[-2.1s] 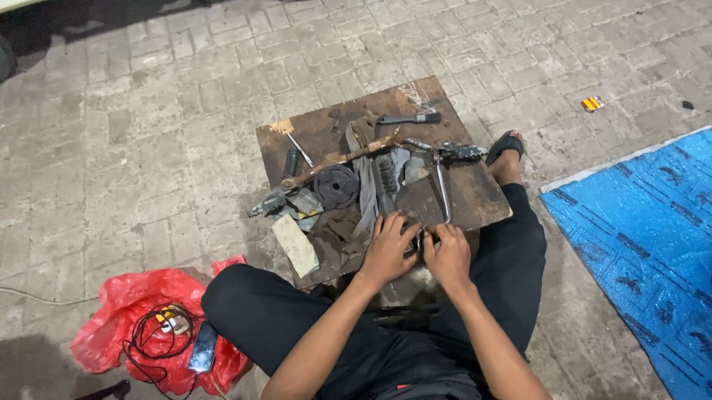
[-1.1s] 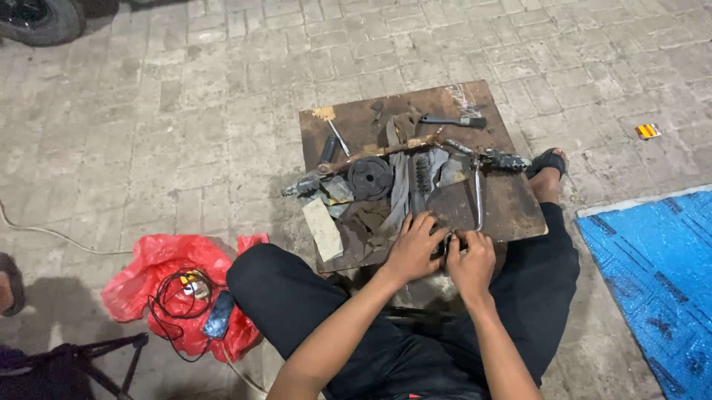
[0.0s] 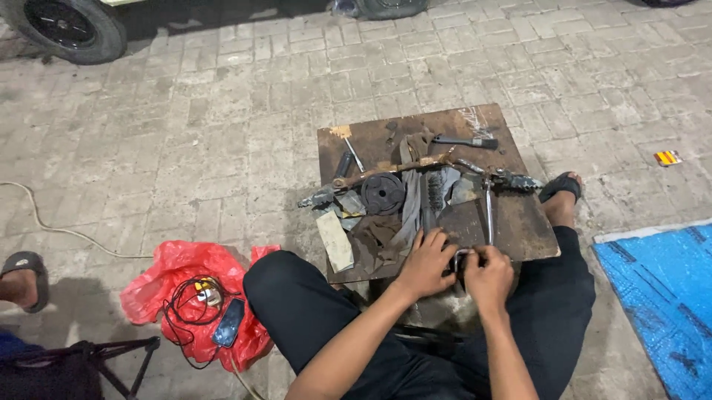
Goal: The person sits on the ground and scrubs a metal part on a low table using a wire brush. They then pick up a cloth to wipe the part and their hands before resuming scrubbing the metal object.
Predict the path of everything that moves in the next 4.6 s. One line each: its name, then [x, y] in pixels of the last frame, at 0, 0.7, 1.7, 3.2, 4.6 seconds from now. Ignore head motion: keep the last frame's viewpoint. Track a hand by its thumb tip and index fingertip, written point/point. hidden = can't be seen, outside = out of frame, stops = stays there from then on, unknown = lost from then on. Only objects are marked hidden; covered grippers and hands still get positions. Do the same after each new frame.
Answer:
small piece of sandpaper: [479, 256] [482, 256] [487, 254] [470, 262] [462, 261]
left hand: [453, 275]/[453, 248] [454, 275]/[455, 248] [451, 267]/[443, 265] [451, 273]/[466, 245] [445, 260]/[450, 245]
right hand: [473, 255]/[476, 255] [474, 257]/[476, 255] [482, 257]/[482, 253] [466, 266]/[468, 262] [458, 263]/[459, 262]

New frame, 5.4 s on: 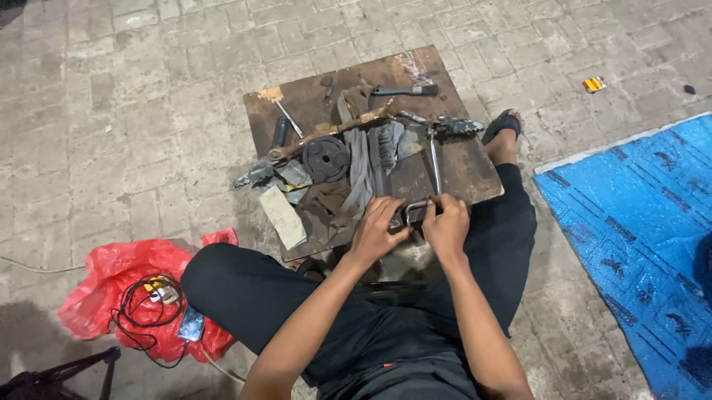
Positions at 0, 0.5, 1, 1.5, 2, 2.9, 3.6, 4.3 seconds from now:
small piece of sandpaper: [435, 202] [433, 204] [431, 205] [436, 205] [441, 204] [451, 194] [450, 203] [450, 201]
left hand: [408, 228]/[404, 200] [408, 229]/[408, 197] [413, 226]/[408, 196] [411, 228]/[410, 198] [411, 231]/[412, 204] [413, 230]/[420, 204] stops
right hand: [433, 206]/[432, 203] [412, 216]/[410, 214] [430, 206]/[428, 205] [421, 213]/[420, 211] [439, 206]/[438, 208] [447, 193]/[449, 194] [445, 202]/[448, 198] [447, 203]/[447, 205]

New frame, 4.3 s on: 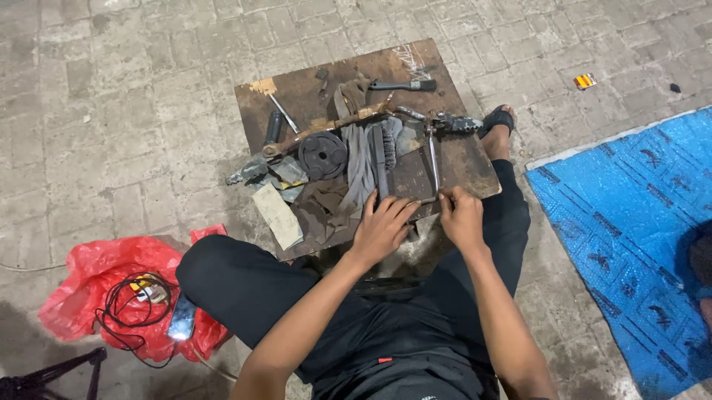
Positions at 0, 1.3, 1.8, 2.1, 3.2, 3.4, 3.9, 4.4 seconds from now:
small piece of sandpaper: [446, 196] [444, 173] [448, 184] [445, 182] [439, 203] [425, 211] [431, 207] hidden
right hand: [443, 197]/[443, 199] [441, 171]/[443, 177] [446, 181]/[446, 186] [442, 180]/[442, 182] [433, 203]/[437, 202] [422, 215]/[422, 212] [429, 209]/[428, 206] [413, 223]/[408, 220]

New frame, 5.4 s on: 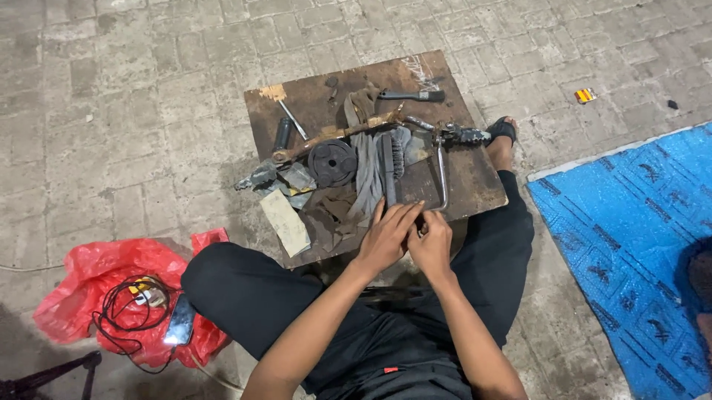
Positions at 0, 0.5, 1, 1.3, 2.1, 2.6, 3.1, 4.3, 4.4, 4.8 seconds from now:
right hand: [411, 225]/[415, 223] [422, 209]/[425, 218] [417, 216]/[418, 226] [421, 218]/[421, 223] [429, 208]/[429, 206] [427, 217]/[427, 214] [433, 209]/[434, 209] [421, 207]/[426, 213] stops

